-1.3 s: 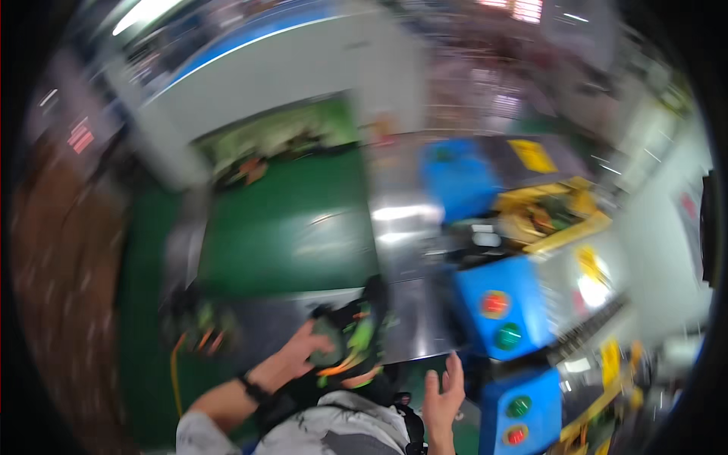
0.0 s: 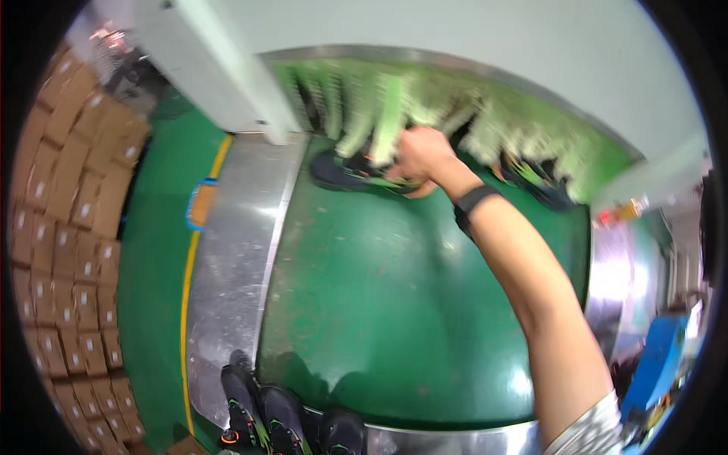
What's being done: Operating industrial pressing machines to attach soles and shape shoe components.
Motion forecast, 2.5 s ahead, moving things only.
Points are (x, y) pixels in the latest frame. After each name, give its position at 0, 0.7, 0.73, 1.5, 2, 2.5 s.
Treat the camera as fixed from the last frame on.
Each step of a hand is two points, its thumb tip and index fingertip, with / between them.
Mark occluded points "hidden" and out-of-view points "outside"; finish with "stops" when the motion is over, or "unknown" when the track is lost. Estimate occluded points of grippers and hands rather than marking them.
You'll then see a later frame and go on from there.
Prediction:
black shoe with green and orange accents: (370, 175) outside hidden hidden hidden hidden
left hand: (320, 441)/(296, 418) outside/(375, 450) outside/(410, 447) unknown
right hand: (394, 180)/(409, 153) outside outside unknown

